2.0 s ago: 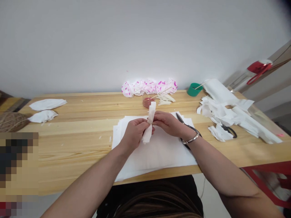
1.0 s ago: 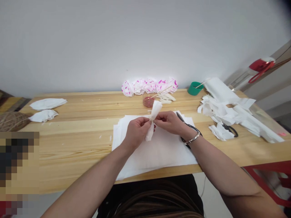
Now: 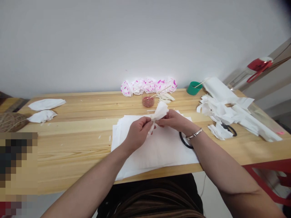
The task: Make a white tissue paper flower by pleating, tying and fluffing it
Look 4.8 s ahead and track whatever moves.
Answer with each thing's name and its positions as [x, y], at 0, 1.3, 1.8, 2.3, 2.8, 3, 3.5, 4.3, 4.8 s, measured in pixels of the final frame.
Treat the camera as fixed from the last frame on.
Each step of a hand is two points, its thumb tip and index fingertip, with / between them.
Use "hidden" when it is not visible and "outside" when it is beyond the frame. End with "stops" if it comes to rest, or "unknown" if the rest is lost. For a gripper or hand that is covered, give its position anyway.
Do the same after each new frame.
pleated white tissue paper bundle: [154, 120] [152, 120] [151, 120] stops
left hand: [154, 122]/[155, 126] [152, 118]/[153, 124] [153, 120]/[153, 121] [150, 119]/[150, 116] [150, 121]/[149, 117] [150, 119]/[149, 117] [150, 118]/[150, 116] [153, 120]/[155, 117] [152, 117]/[156, 115]
right hand: [157, 122]/[161, 126] [154, 120]/[150, 121] [154, 121]/[151, 121] [154, 119]/[152, 120] [148, 124]/[150, 125] [149, 121]/[151, 124] [151, 119]/[152, 122] [153, 119]/[151, 121] [154, 119]/[151, 117]

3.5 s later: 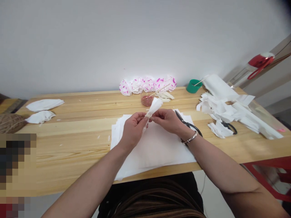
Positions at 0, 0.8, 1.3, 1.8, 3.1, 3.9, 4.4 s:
left hand: [149, 117]/[149, 115] [152, 119]/[154, 116] [151, 117]/[155, 114] [148, 116]/[149, 113] [150, 117]/[151, 117] stops

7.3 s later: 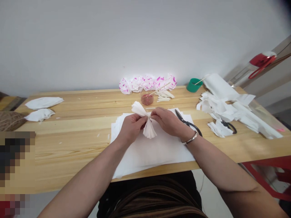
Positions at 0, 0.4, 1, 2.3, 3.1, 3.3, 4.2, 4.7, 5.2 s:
large black-handled scissors: [185, 122] [185, 122] [185, 122] [185, 122] [185, 122] [185, 122] [183, 124] [185, 124] [173, 125]
right hand: [152, 116]/[153, 119] [153, 117]/[153, 121] [153, 119]/[154, 123] [155, 111]/[155, 117] [154, 118]/[154, 122] [153, 117]/[153, 121] [182, 131]/[185, 130] [192, 132]/[191, 125] [169, 135]/[174, 121]

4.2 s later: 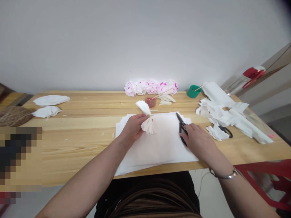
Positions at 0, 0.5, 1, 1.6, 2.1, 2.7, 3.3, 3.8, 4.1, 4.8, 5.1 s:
pleated white tissue paper bundle: [149, 116] [149, 116] [151, 117] [151, 120] [151, 120] [151, 120] [152, 118] [151, 116] [160, 125] [145, 113] [148, 116]
large black-handled scissors: [183, 126] [185, 126] [175, 125] [171, 126] [170, 127] [170, 128] [169, 130] [169, 136] [181, 140] [174, 125] [174, 127]
left hand: [152, 115]/[150, 119] [153, 116]/[152, 119] [152, 118]/[152, 119] [152, 120]/[154, 121] [152, 120]/[153, 121] [151, 120]/[152, 121] [153, 117]/[154, 119] [151, 118]/[151, 116] [153, 125]/[159, 123] [148, 111]/[147, 114] [151, 115]/[149, 118]
right hand: [182, 133]/[185, 132] [192, 133]/[190, 127] [171, 135]/[176, 123] [171, 134]/[172, 126] [169, 134]/[172, 128] [168, 134]/[174, 129] [167, 136]/[176, 134] [163, 142]/[171, 148] [177, 139]/[181, 152] [176, 127]/[180, 127] [172, 123]/[173, 122]

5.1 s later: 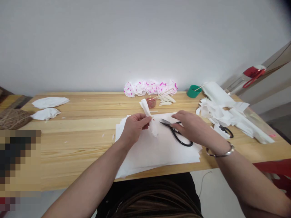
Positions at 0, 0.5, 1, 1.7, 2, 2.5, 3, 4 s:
pleated white tissue paper bundle: [149, 117] [155, 116] [156, 118] [154, 123] [154, 122] [153, 119] stops
large black-handled scissors: [175, 129] [184, 130] stops
left hand: [152, 116]/[150, 120] [157, 119]/[154, 117] [158, 122]/[156, 118] [155, 118]/[154, 123] [154, 119]/[154, 123] [153, 117]/[154, 118] [155, 119]/[155, 118] [154, 123]/[155, 117]
right hand: [173, 125]/[174, 124] [153, 112]/[160, 121] [154, 117]/[159, 121] [155, 116]/[156, 124] [157, 113]/[157, 122] [155, 119]/[154, 120] stops

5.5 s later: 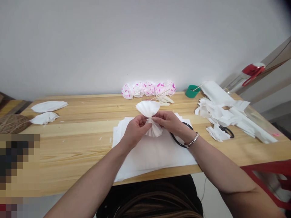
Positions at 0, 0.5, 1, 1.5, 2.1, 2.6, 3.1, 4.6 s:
left hand: [153, 124]/[152, 119] [154, 124]/[150, 116] [148, 119]/[151, 117] [149, 118]/[149, 122] [152, 121]/[152, 121] [150, 119]/[149, 124] [144, 112]/[148, 115] [142, 113]/[143, 115]
right hand: [152, 120]/[151, 120] [154, 119]/[154, 118] [154, 119]/[155, 119] [153, 122]/[156, 124] [153, 123]/[156, 126] [153, 123]/[154, 126] [154, 119]/[153, 120] [149, 120]/[155, 124]

